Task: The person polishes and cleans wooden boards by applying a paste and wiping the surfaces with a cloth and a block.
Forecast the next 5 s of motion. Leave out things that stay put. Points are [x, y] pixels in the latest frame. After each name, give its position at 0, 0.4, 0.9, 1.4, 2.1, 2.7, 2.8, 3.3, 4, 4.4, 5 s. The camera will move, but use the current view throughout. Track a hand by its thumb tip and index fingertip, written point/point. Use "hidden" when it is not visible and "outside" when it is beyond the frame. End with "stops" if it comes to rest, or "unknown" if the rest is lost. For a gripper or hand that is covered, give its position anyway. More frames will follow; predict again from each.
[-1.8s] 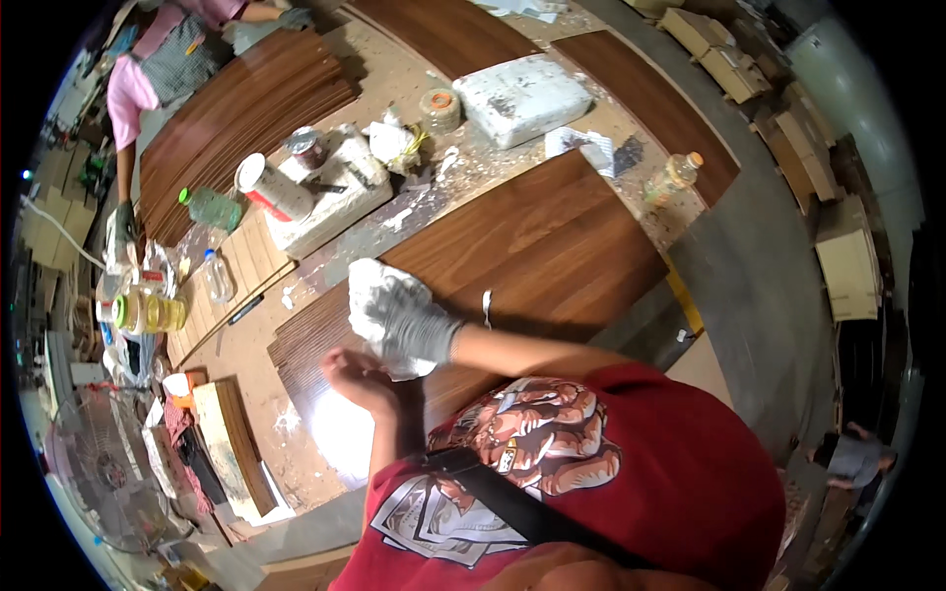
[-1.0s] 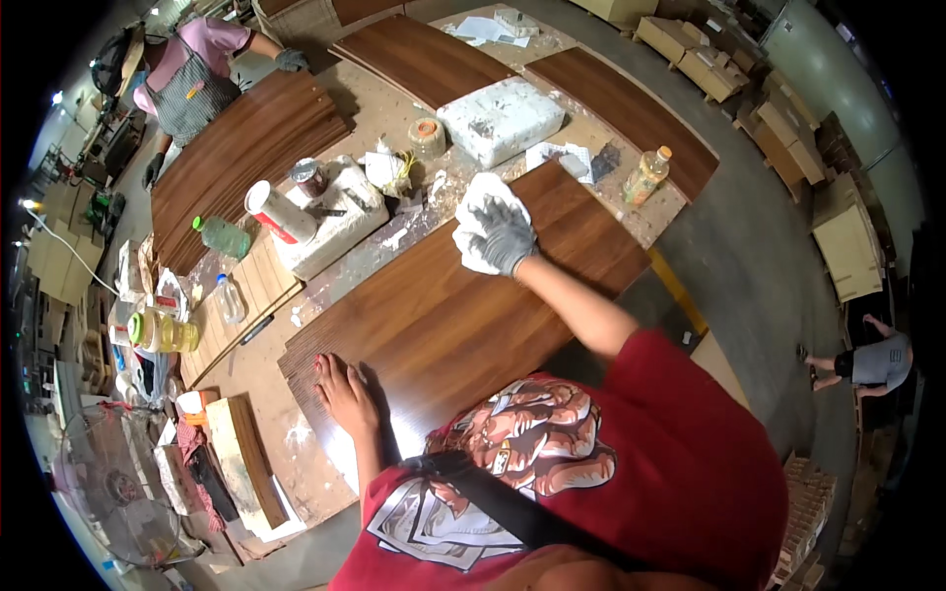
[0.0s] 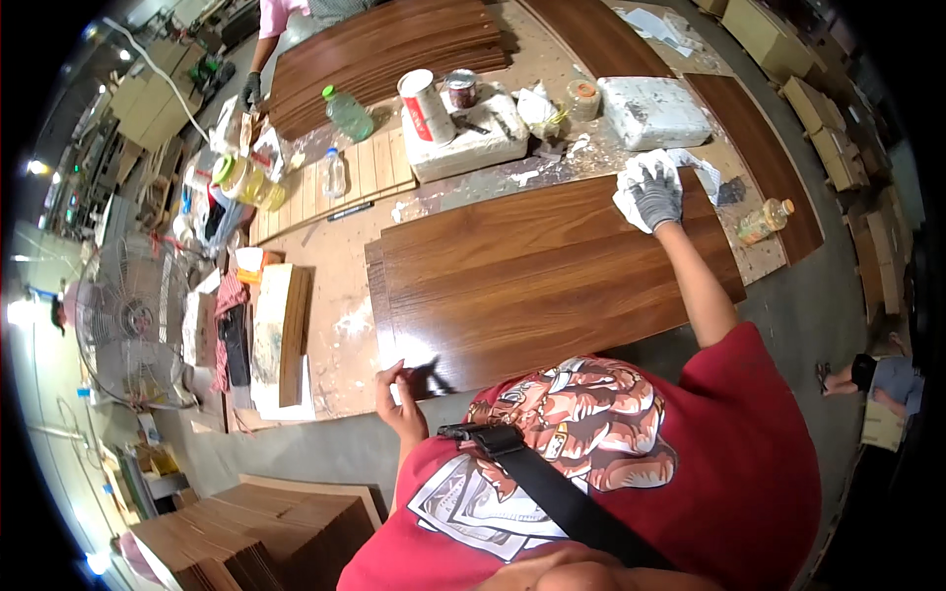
white cloth: [646, 186] [499, 213] [424, 351] [460, 279] [526, 210] [597, 161] [622, 159] [574, 274] [558, 249] [707, 241] [520, 286]
left hand: [396, 375]/[400, 363] [429, 390]/[446, 392] [376, 403]/[402, 417] [346, 374]/[375, 388] [383, 264]/[402, 252] [425, 218]/[410, 203] [422, 222]/[405, 207] [428, 225]/[406, 210] [399, 285]/[415, 272] [411, 304]/[388, 279] [473, 327]/[447, 283]
right hand: [627, 187]/[635, 165] [486, 222]/[484, 194] [428, 372]/[407, 341] [456, 292]/[444, 271] [527, 211]/[526, 192] [595, 159]/[603, 148] [621, 157]/[630, 146] [576, 282]/[576, 251] [538, 259]/[544, 227] [691, 237]/[710, 225] [524, 301]/[507, 280]

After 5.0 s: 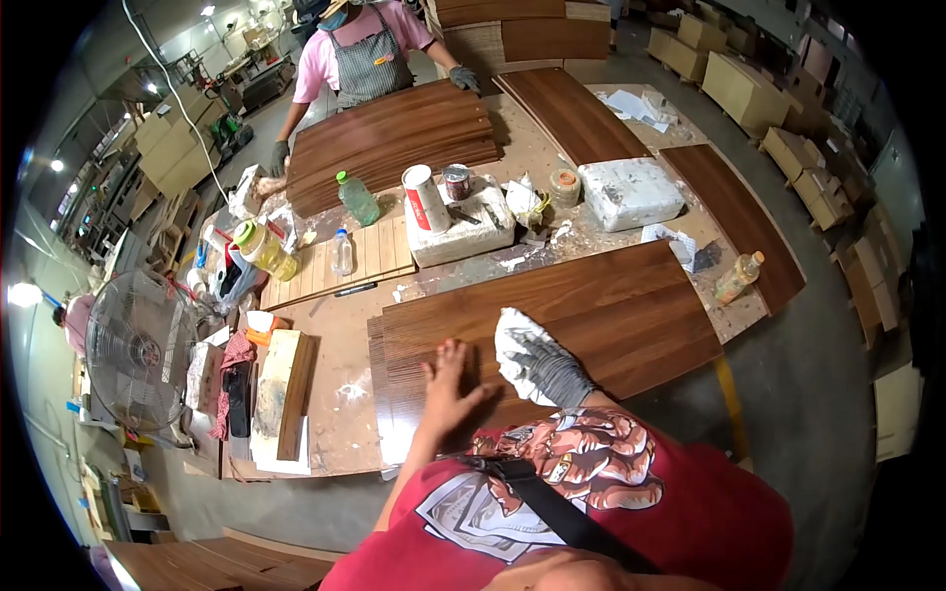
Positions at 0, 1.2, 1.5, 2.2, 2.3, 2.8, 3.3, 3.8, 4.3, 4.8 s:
white cloth: [525, 352] [515, 379] [542, 348] [673, 249] [656, 258] [557, 283] [477, 313] [423, 339] [463, 391] [502, 385]
left hand: [483, 386]/[460, 347] [485, 359]/[490, 362] [434, 356]/[446, 350] [460, 374]/[440, 348] [460, 375]/[440, 349] [468, 373]/[448, 346] [465, 442]/[435, 420] [462, 452]/[428, 437] [360, 475]/[359, 456] [423, 338]/[419, 326]
right hand: [528, 365]/[513, 347] [508, 385]/[505, 349] [537, 352]/[530, 323] [656, 246]/[663, 233] [640, 252]/[647, 240] [541, 285]/[543, 263] [466, 321]/[458, 294] [412, 353]/[401, 333] [465, 405]/[441, 386] [498, 399]/[486, 371]

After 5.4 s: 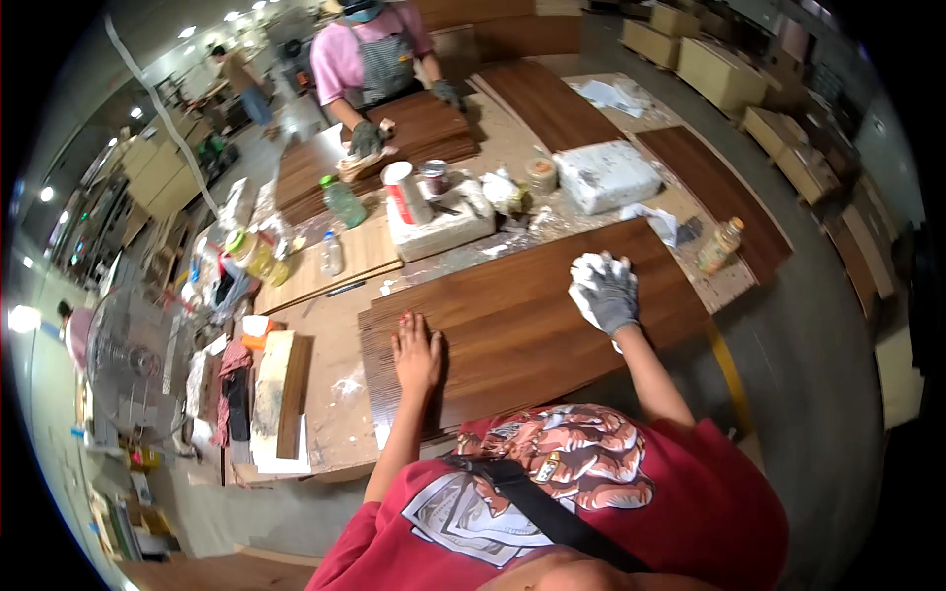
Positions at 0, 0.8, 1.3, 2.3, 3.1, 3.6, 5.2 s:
white cloth: [599, 287] [642, 245] [690, 234] [728, 235] [777, 221] [729, 200] [451, 260]
plastic bottle with orange cap: [720, 245] [720, 245] [661, 272] [670, 236] [703, 227] [686, 215] [679, 224]
left hand: [437, 334]/[416, 314] [414, 347]/[386, 334] [398, 357]/[377, 343] [391, 362]/[372, 350] [397, 359]/[380, 346] [394, 347]/[379, 333] [416, 397]/[401, 376]
right hand: [580, 291]/[590, 264] [626, 241]/[623, 227] [684, 240]/[689, 218] [727, 228]/[727, 215] [758, 214]/[759, 204] [728, 207]/[731, 194] [444, 286]/[441, 264]

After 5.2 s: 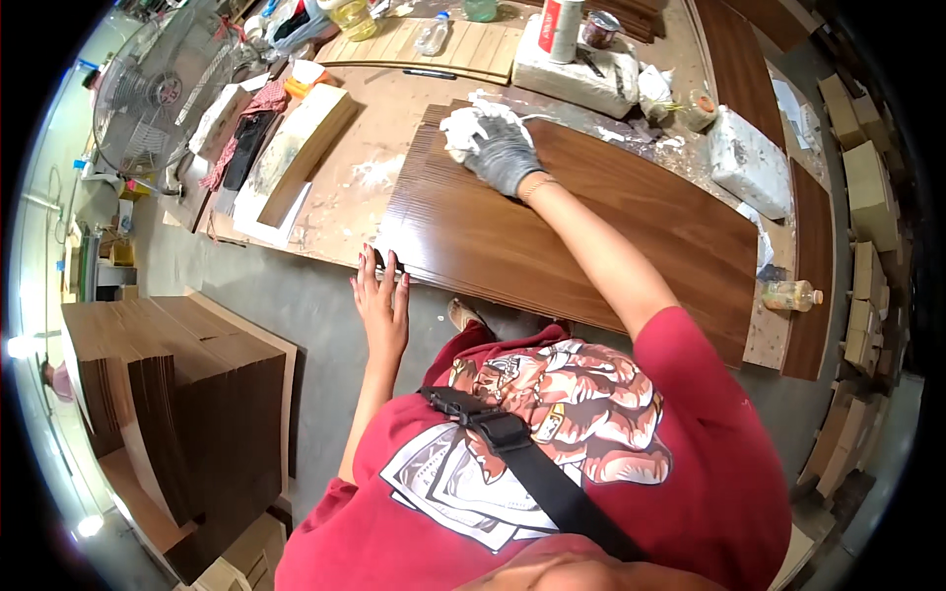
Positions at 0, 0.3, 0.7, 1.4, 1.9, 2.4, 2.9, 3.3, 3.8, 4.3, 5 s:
white cloth: [477, 131] [424, 282] [469, 277] [576, 238] [548, 198] [667, 173] [689, 186] [713, 130] [794, 160] [798, 165] [668, 136]
dark brown wooden board: [579, 232] [579, 232] [579, 232] [579, 232] [579, 232] [579, 232] [450, 305] [403, 368] [295, 576] [311, 538] [466, 208]
left hand: [403, 283]/[391, 256] [354, 285]/[354, 267] [340, 223]/[338, 209] [334, 190]/[310, 182] [329, 202]/[309, 197] [324, 222]/[304, 218] [318, 223]/[307, 216] [245, 209]/[256, 211] [167, 221]/[184, 204] [198, 230]/[211, 211] [289, 92]/[299, 73]
right hand: [462, 159]/[464, 132] [436, 310]/[417, 286] [465, 308]/[455, 284] [568, 244]/[585, 213] [545, 208]/[544, 188] [649, 169]/[669, 165] [676, 175]/[682, 162] [715, 127]/[714, 118] [803, 160]/[786, 149] [807, 174]/[797, 158] [630, 180]/[644, 149]

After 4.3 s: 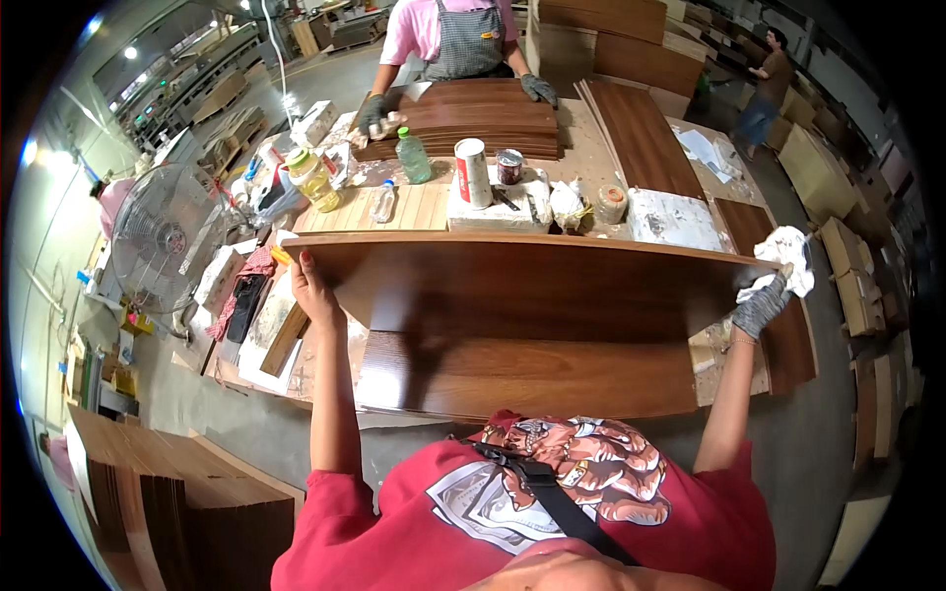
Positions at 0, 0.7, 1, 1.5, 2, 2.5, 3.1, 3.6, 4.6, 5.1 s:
white cloth: [783, 262] [666, 243] [351, 232] [483, 216] [739, 240] [733, 233] [715, 246] [683, 284] [713, 345] [730, 311]
dark brown wooden board: [528, 290] [544, 271] [467, 282] [518, 290] [555, 278] [524, 275] [506, 267] [593, 309] [571, 321] [537, 311]
left hand: [302, 254]/[315, 245] [396, 177]/[405, 164] [311, 223]/[329, 217] [336, 220]/[348, 212] [310, 228]/[327, 224] [271, 238]/[279, 229] [252, 236]/[252, 229] [262, 248]/[275, 237] [356, 384]/[364, 366] [378, 381]/[387, 373]
right hand: [790, 266]/[784, 256] [640, 275]/[650, 254] [362, 268]/[372, 235] [500, 234]/[513, 217] [736, 244]/[748, 234] [709, 247]/[734, 228] [711, 256]/[715, 246] [699, 268]/[689, 275] [711, 343]/[723, 330] [723, 312]/[728, 299]

